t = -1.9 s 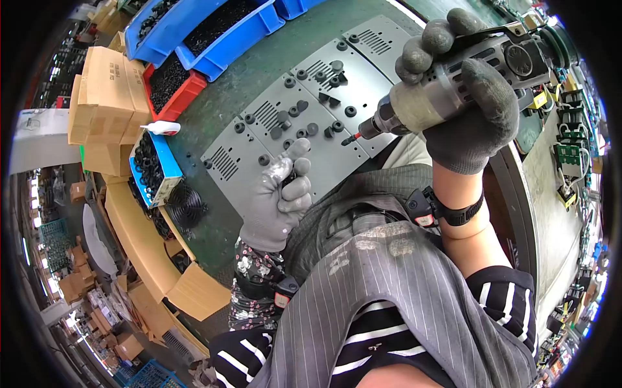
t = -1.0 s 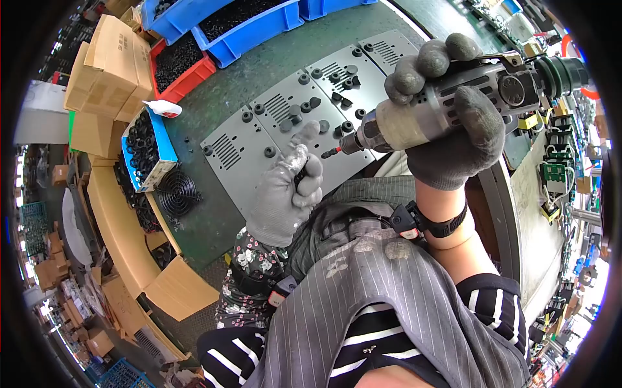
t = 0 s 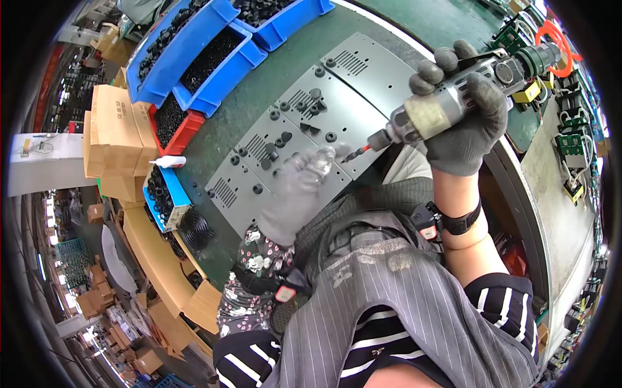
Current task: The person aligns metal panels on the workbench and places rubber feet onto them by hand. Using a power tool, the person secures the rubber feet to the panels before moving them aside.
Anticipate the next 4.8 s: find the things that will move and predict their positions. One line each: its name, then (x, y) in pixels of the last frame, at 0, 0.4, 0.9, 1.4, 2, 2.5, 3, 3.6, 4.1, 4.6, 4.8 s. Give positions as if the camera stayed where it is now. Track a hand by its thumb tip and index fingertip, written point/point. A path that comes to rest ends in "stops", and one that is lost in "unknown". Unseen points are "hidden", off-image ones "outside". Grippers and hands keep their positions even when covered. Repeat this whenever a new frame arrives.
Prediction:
pneumatic screwdriver: (452, 100) (472, 85) (465, 41) outside outside outside (509, 41) (459, 93) (416, 135) (387, 160) (405, 175)
black rubber foot: (315, 93) (319, 95) hidden hidden (366, 39) stops
left hand: (333, 148)/(346, 151) (316, 91)/(315, 89) (314, 77)/(306, 68) (363, 43)/(358, 36) (366, 44)/(361, 37) (368, 39)/(362, 34) (342, 20)/(346, 24) (249, 168)/(267, 151) (301, 169)/(325, 159) (298, 168)/(327, 167) (307, 167)/(333, 165)
right hand: (489, 90)/(454, 38) (493, 78)/(476, 40) (475, 27)/(455, 0) outside outside outside (497, 43)/(483, 13) (444, 105)/(422, 46) (439, 144)/(410, 48) (411, 170)/(389, 69) (412, 191)/(404, 101)

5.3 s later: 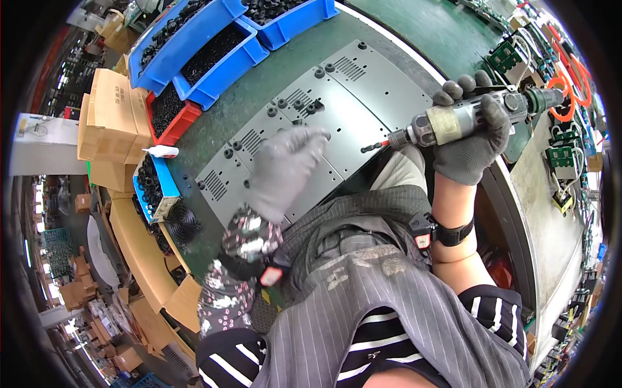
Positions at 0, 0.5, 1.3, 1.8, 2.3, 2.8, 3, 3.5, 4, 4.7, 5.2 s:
pneumatic screwdriver: (468, 116) (489, 125) (506, 75) (493, 62) (483, 57) (462, 46) (453, 47) (491, 81) (440, 126) (475, 123) (496, 98)
black rubber foot: (319, 105) (365, 101) (431, 101) (428, 96) (428, 97) (431, 96) hidden hidden hidden (427, 102) (427, 102)
black rubber foot: (327, 137) (327, 137) (327, 137) (327, 137) (327, 137) (327, 137) (327, 137) (327, 137) (327, 137) (327, 137) (393, 127)
left hand: (319, 141)/(325, 140) (341, 97)/(332, 89) (432, 106)/(424, 95) (432, 102)/(421, 92) (431, 103)/(424, 97) (430, 102)/(423, 94) (426, 99)/(419, 90) (341, 122)/(357, 126) (321, 154)/(346, 171) (328, 146)/(315, 133) (394, 132)/(388, 120)
right hand: (493, 108)/(481, 73) (505, 117)/(499, 89) (508, 60)/(503, 42) (491, 49)/(492, 34) (466, 47)/(474, 31) (450, 34)/(450, 21) (440, 30)/(441, 17) (501, 70)/(491, 26) (466, 136)/(446, 49) (499, 115)/(487, 82) (501, 85)/(489, 63)

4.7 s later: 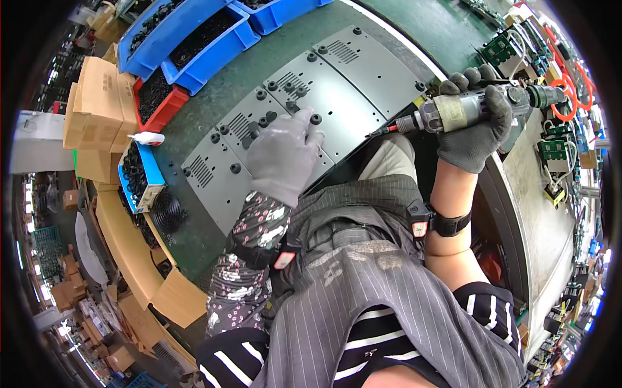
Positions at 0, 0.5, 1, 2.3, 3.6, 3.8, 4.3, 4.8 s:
pneumatic screwdriver: (471, 107) (492, 84) (433, 46) (431, 83) (453, 116) (464, 119) (479, 111) (449, 64)
black rubber foot: (304, 134) (304, 134) (304, 134) (304, 134) (304, 134) (304, 134) (334, 119) (377, 119)
black rubber foot: (316, 119) (387, 112) (391, 108) hidden (388, 110) (388, 110) (388, 110) hidden
left hand: (320, 128)/(306, 115) (388, 115)/(381, 104) (392, 115)/(380, 106) (303, 141)/(324, 130) (316, 152)/(335, 150) (303, 149)/(292, 136) (338, 125)/(330, 114) (384, 124)/(377, 113)
right hand: (496, 98)/(484, 67) (497, 71)/(486, 51) (409, 49)/(403, 22) (485, 88)/(439, 2) (491, 118)/(466, 51) (500, 113)/(482, 70) (504, 106)/(488, 62) (434, 60)/(421, 26)

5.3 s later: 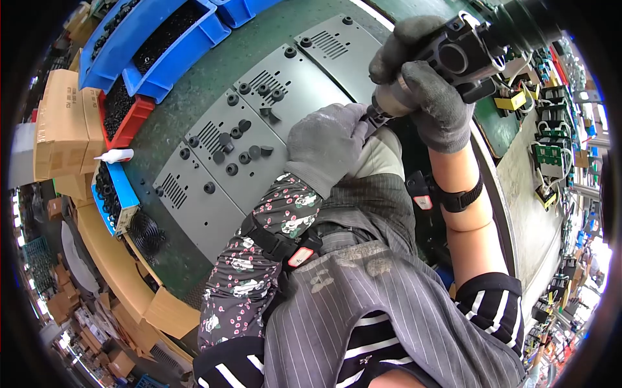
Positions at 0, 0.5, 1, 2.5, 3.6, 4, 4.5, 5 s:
pneumatic screwdriver: (447, 66) (452, 78) (443, 69) (426, 185) (423, 202) (429, 121) (449, 126) (458, 135)
black rubber foot: (274, 118) (274, 118) (274, 118) (274, 118) (274, 118) (274, 118) (279, 118) (308, 168)
left hand: (367, 123)/(357, 112) (374, 133)/(362, 126) (374, 132)/(362, 122) (266, 179)/(291, 173) (273, 184)/(293, 171) (276, 165)/(304, 156) (286, 127)/(265, 126) (310, 180)/(301, 163)
right hand: (414, 72)/(400, 28) (410, 89)/(407, 33) (403, 80)/(399, 34) (476, 203)/(451, 55) (485, 226)/(479, 88) (477, 95)/(455, 66) (486, 114)/(467, 74) (492, 124)/(476, 78)

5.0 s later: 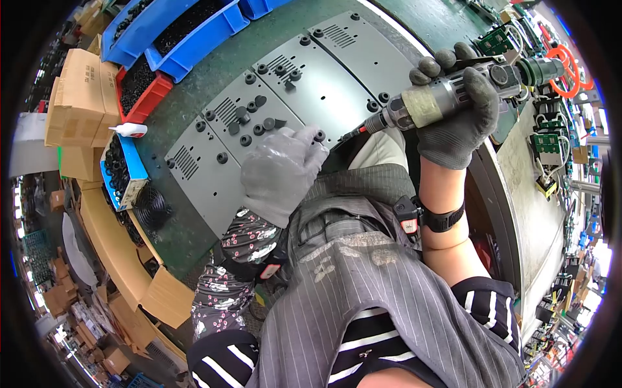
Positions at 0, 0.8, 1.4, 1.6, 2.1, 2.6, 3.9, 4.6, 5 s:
pneumatic screwdriver: (452, 95) (355, 61) (424, 76) (415, 78) (393, 74) (409, 100) (411, 95) (349, 95) (382, 102)
black rubber foot: (280, 123) (280, 123) (280, 123) (280, 123) (280, 123) (280, 123) (313, 151) stops
left hand: (321, 149)/(313, 133) (328, 142)/(316, 139) (249, 130)/(266, 116) (267, 137)/(283, 126) (261, 152)/(272, 140) (274, 150)/(291, 144) (314, 159)/(310, 142) stops
right hand: (480, 82)/(461, 47) (311, 90)/(300, 50) (429, 84)/(395, 13) (443, 72)/(395, 7) (447, 70)/outside (461, 108)/(422, 21) (415, 91)/(392, 37) (380, 97)/(339, 27) (390, 96)/(379, 42)

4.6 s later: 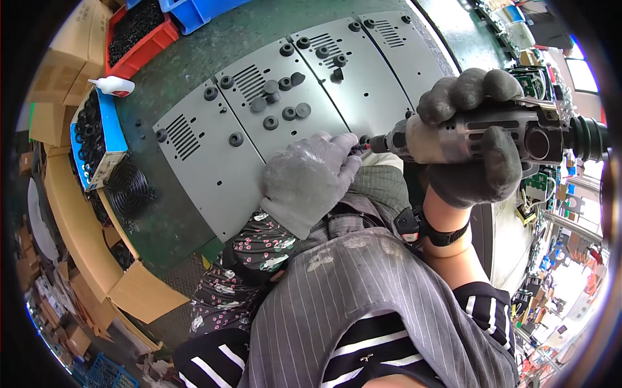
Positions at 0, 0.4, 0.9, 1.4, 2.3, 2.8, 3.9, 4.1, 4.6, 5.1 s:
pneumatic screwdriver: (476, 138) (480, 146) (474, 166) (456, 123) (516, 147) (513, 158) (500, 169) (485, 170) (415, 193) (341, 171)
black rubber foot: (302, 111) (302, 111) (302, 111) (302, 111) (302, 111) (302, 111) (281, 164) (278, 174) (294, 189) (295, 186)
left hand: (355, 158)/(349, 140) (355, 161)/(350, 144) (357, 159)/(350, 146) (354, 158)/(345, 146) (316, 127)/(333, 124) (316, 144)/(341, 137) (289, 192)/(282, 178) (275, 186)/(264, 165) (294, 197)/(290, 179) (292, 192)/(286, 182)
right hand: (502, 155)/(496, 72) (491, 145)/(497, 91) (454, 168)/(469, 98) (423, 124)/(423, 67) (542, 154)/(536, 87) (537, 169)/(541, 99) (534, 174)/(520, 105) (520, 172)/(497, 94) (375, 187)/(376, 113) (270, 206)/(256, 133)

